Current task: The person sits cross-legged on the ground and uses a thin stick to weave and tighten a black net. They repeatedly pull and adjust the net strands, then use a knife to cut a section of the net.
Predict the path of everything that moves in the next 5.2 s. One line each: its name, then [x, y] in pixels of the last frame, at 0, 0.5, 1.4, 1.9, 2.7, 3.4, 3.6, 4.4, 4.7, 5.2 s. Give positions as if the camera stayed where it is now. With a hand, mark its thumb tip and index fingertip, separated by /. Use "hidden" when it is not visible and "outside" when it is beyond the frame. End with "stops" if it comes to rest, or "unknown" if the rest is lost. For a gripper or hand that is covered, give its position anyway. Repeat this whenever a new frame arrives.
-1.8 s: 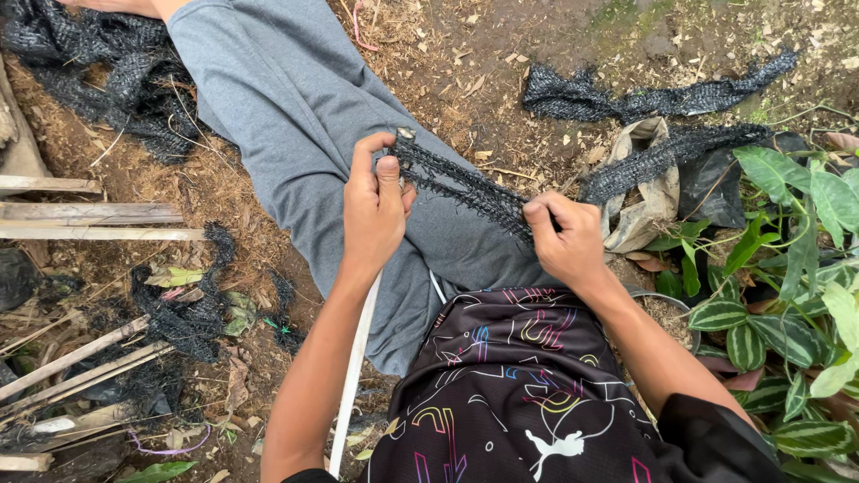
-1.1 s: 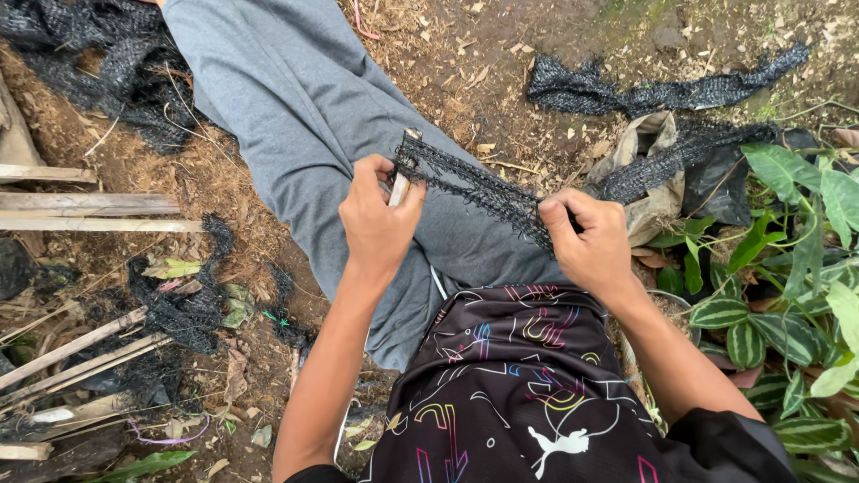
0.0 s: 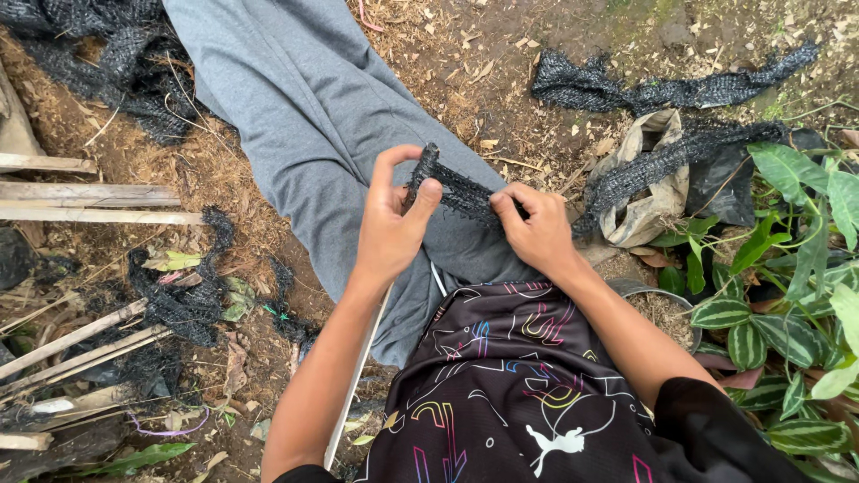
thin bamboo stick: [384, 298] [391, 280] [361, 178] [325, 154] [304, 132] [289, 139] [296, 145] [299, 140] [346, 125] [380, 212]
black net strip: [481, 204] [465, 184] [457, 148] [450, 161] [449, 157] [444, 149] [445, 159] [428, 175] [419, 134] [441, 103]
left hand: [436, 184]/[422, 157] [443, 160]/[431, 145] [375, 149]/[375, 171] [332, 128]/[328, 123] [308, 118]/[301, 107] [305, 116]/[278, 103] [301, 116]/[289, 107] [306, 100]/[318, 130] [366, 96]/[371, 124] [382, 92]/[425, 117]
right hand: [496, 196]/[496, 201] [457, 151]/[441, 113] [476, 146]/[494, 171] [491, 185]/[513, 201] [519, 189]/[539, 205] [534, 188]/[550, 209] [526, 199]/[546, 218] [501, 220]/[519, 223] [440, 119]/[442, 71] [425, 75]/[416, 76]

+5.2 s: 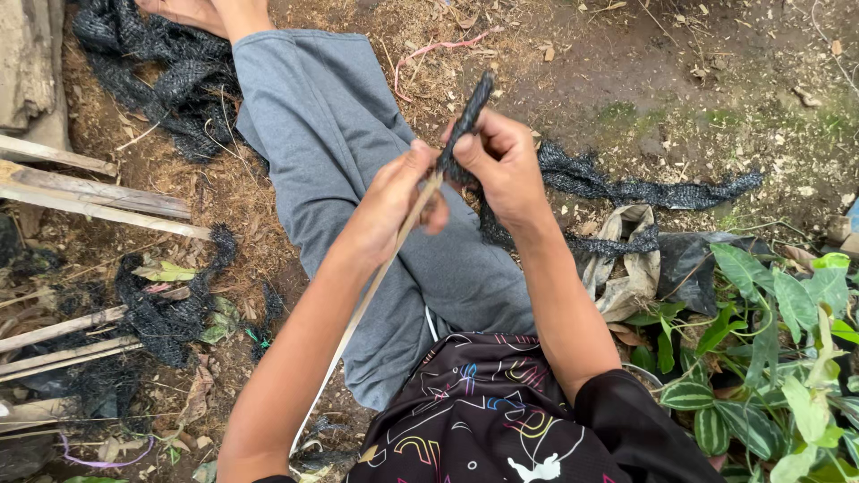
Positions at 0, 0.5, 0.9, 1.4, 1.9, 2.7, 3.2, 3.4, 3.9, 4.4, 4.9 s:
thin bamboo stick: [397, 246] [411, 202] [421, 260] [408, 230] [362, 240] [333, 250] [340, 251] [347, 251] [359, 246] [357, 252] [346, 226]
black net strip: [467, 161] [473, 149] [468, 143] [453, 149] [448, 171] [434, 201] [420, 198] [405, 184] [397, 166] [376, 174] [366, 176]
left hand: [419, 144]/[449, 171] [432, 181]/[410, 205] [434, 184]/[456, 224] [409, 184]/[422, 204] [364, 169]/[377, 176] [323, 163]/[331, 159] [340, 170]/[324, 138] [351, 172]/[339, 140] [376, 183]/[332, 143] [359, 188]/[356, 160] [366, 205]/[354, 210]
right hand: [459, 137]/[448, 137] [483, 129]/[480, 145] [464, 117]/[451, 129] [468, 143]/[467, 155] [499, 181]/[508, 200] [537, 234]/[542, 243] [501, 221]/[504, 205] [398, 155]/[390, 129] [384, 137]/[419, 146] [350, 135]/[340, 134] [365, 162]/[387, 172]

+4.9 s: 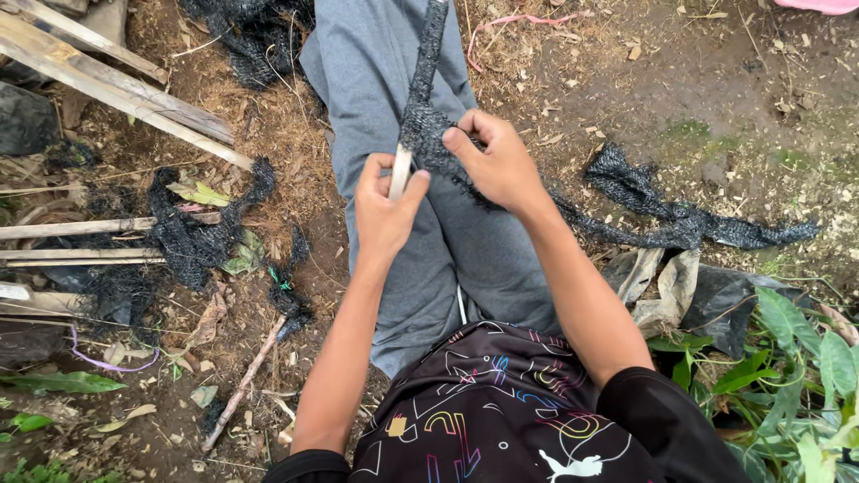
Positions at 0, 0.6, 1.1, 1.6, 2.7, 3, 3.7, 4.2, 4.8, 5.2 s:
thin bamboo stick: [396, 188] [395, 177] [413, 210] [436, 186] [412, 191] [419, 191] [411, 178] [425, 184] [417, 188] [491, 192]
black net strip: [432, 141] [440, 150] [458, 149] [444, 140] [447, 151] [436, 148] [429, 150] [444, 159] [431, 174] [494, 182]
left hand: [421, 171]/[407, 173] [403, 167]/[400, 151] [415, 158]/[431, 182] [445, 163]/[428, 199] [419, 178]/[421, 184] [415, 171]/[431, 172] [409, 176]/[430, 198] [412, 173]/[425, 208] [415, 181]/[402, 226] [481, 234]/[449, 265]
right hand: [436, 126]/[454, 141] [459, 143]/[477, 163] [471, 126]/[478, 152] [419, 120]/[395, 102] [451, 123]/[463, 147] [436, 108]/[445, 135] [413, 101]/[413, 109] [429, 108]/[422, 117] [402, 126]/[379, 120] [495, 174]/[482, 198]

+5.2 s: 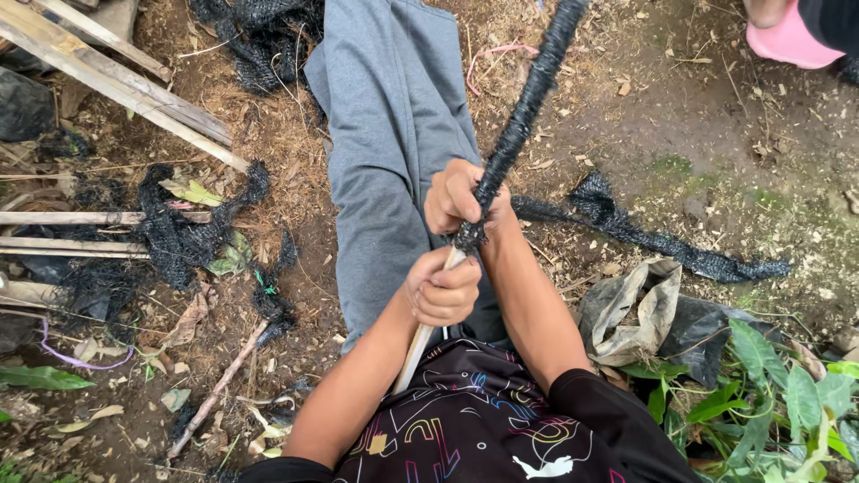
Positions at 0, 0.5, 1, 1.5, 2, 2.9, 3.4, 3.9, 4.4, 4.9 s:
thin bamboo stick: [481, 208] [394, 176] [381, 179] [394, 185] [396, 188] [381, 192] [356, 192] [334, 182] [263, 180] [381, 171]
black net strip: [483, 199] [422, 159] [411, 161] [414, 167] [413, 174] [405, 167] [393, 172] [389, 182] [384, 166] [398, 168]
left hand: [468, 248]/[436, 277] [395, 180]/[405, 197] [382, 177]/[395, 192] [408, 192]/[391, 178] [397, 177]/[400, 178] [368, 185]/[388, 213] [360, 175]/[372, 197] [331, 171]/[321, 146] [273, 170]/[251, 139] [386, 184]/[372, 145]
right hand: [485, 191]/[471, 213] [427, 130]/[427, 142] [432, 159]/[441, 174] [416, 143]/[421, 160] [411, 141]/[413, 157] [415, 151]/[426, 161] [435, 182]/[446, 189] [451, 196]/[455, 213] [683, 171]/[683, 151] [384, 155]/[388, 138]

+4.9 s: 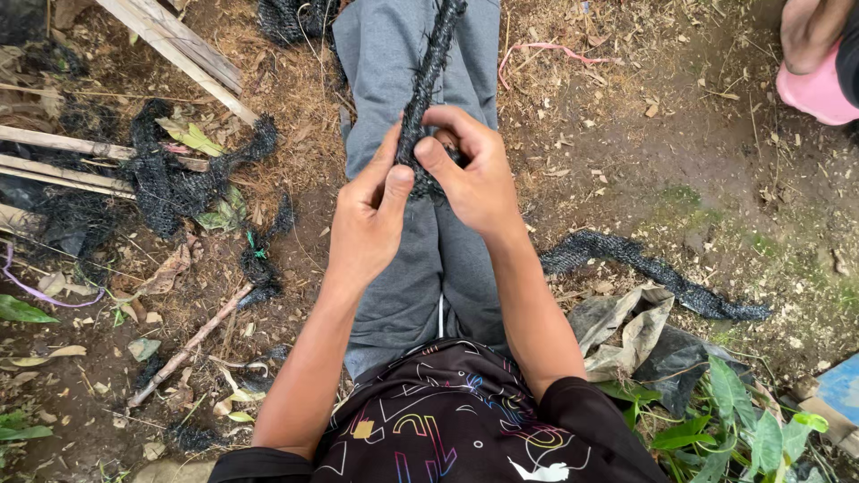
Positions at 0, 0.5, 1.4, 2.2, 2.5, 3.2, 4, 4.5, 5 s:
thin bamboo stick: [405, 154] [416, 162] [414, 176] [434, 137] [387, 137] [402, 158] [393, 169] [431, 169] [359, 143]
black net strip: [423, 154] [425, 167] [422, 162] [449, 146] [412, 134] [412, 155] [403, 162] [428, 184] [384, 138]
left hand: [410, 169]/[400, 125] [390, 164]/[420, 167] [406, 181]/[413, 204] [429, 172]/[430, 165] [393, 158]/[393, 140] [386, 157]/[404, 180] [382, 184]/[381, 219] [406, 207]/[415, 254] [370, 180]/[380, 184]
right hand: [412, 139]/[416, 120] [424, 136]/[418, 141] [415, 134]/[396, 133] [432, 101]/[423, 103] [428, 126]/[429, 129] [411, 140]/[395, 135] [400, 139]/[404, 143] [431, 188]/[408, 179] [405, 144]/[429, 166]

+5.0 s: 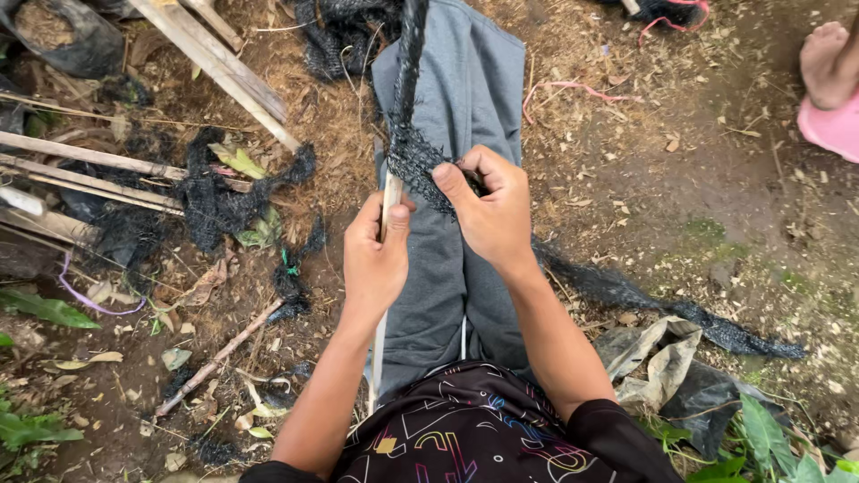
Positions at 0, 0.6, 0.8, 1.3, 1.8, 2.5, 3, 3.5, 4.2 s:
thin bamboo stick: [396, 168] [440, 192] [435, 187] [423, 183] [441, 174] [440, 191] [419, 182] [440, 191] [409, 190]
black net strip: [419, 164] [448, 183] [442, 188] [432, 171] [447, 168] [445, 196] [429, 183] [444, 191] [428, 183]
left hand: [405, 201]/[413, 206] [418, 210]/[430, 255] [415, 204]/[424, 246] [405, 192]/[433, 221] [422, 188]/[442, 205] [427, 201]/[420, 239] [414, 198]/[428, 218] [426, 207]/[430, 239] [399, 205]/[418, 232]
right hand: [438, 169]/[459, 190] [437, 168]/[423, 154] [437, 162]/[427, 163] [447, 144]/[436, 144] [456, 143]/[440, 151] [441, 178]/[431, 171] [440, 166]/[440, 171] [453, 178]/[438, 174] [443, 174]/[448, 179]

